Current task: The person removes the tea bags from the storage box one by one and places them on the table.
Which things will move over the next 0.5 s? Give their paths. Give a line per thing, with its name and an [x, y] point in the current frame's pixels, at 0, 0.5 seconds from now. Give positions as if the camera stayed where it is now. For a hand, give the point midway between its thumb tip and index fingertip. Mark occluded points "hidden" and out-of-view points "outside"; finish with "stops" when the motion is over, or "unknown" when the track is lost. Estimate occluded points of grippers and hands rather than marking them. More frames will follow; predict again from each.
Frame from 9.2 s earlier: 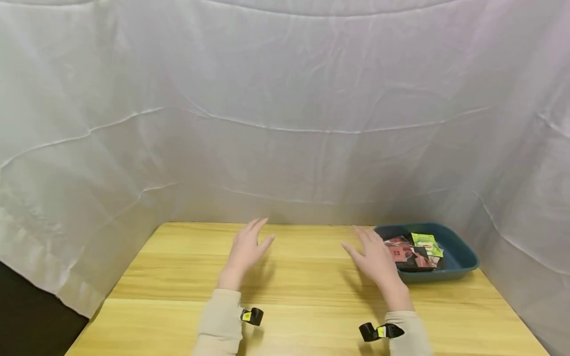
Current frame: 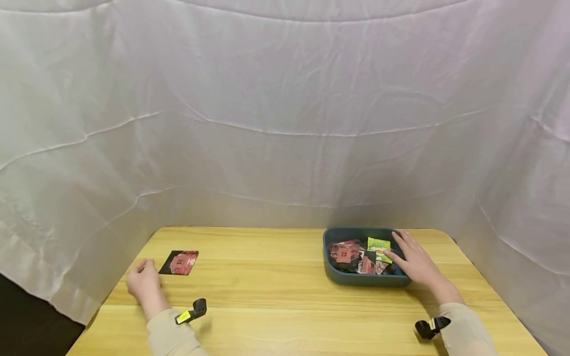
left hand: [149, 259] [161, 227]

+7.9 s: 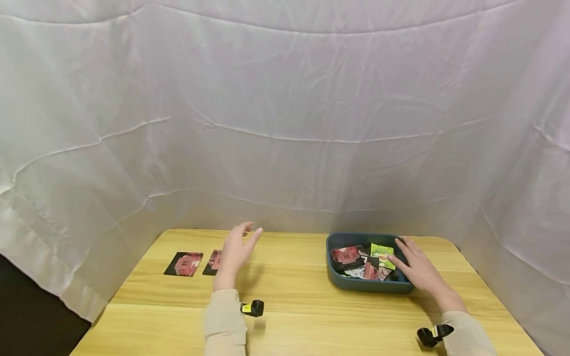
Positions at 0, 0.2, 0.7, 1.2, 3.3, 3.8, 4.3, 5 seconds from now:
red and black tea bag: [346, 257] [346, 257] [346, 257] [346, 257] [349, 251] [346, 245] [325, 247] [269, 259]
left hand: [260, 226] [272, 224] [307, 229] [343, 248] [360, 261] [354, 256] [332, 260] [278, 268]

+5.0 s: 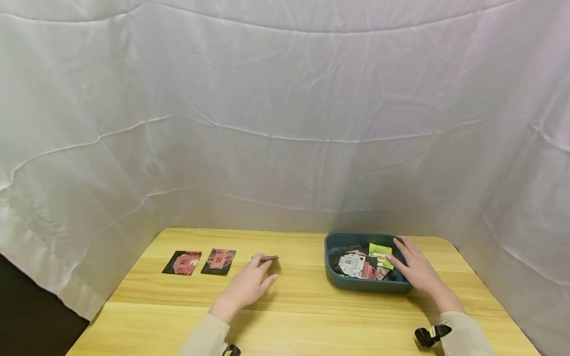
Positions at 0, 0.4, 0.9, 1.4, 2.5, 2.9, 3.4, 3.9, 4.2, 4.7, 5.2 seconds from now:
red and black tea bag: [267, 258] [256, 262] stops
left hand: [276, 268] [262, 278] [258, 287] [260, 281] [314, 248] [343, 251] [361, 264] [356, 269] [357, 267] stops

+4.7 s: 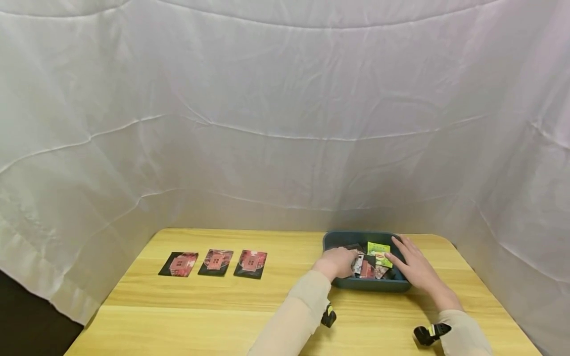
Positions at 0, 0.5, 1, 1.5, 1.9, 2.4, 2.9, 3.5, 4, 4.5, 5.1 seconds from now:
white and black tea bag: [357, 263] [357, 264] [357, 257] [339, 250] [307, 249] [300, 265] [298, 273] [295, 267] [296, 264] [289, 265] [289, 265]
left hand: [358, 265] [360, 266] [355, 259] [338, 250] [308, 247] [298, 261] [294, 273] [298, 273] [301, 264] [320, 247] [352, 247]

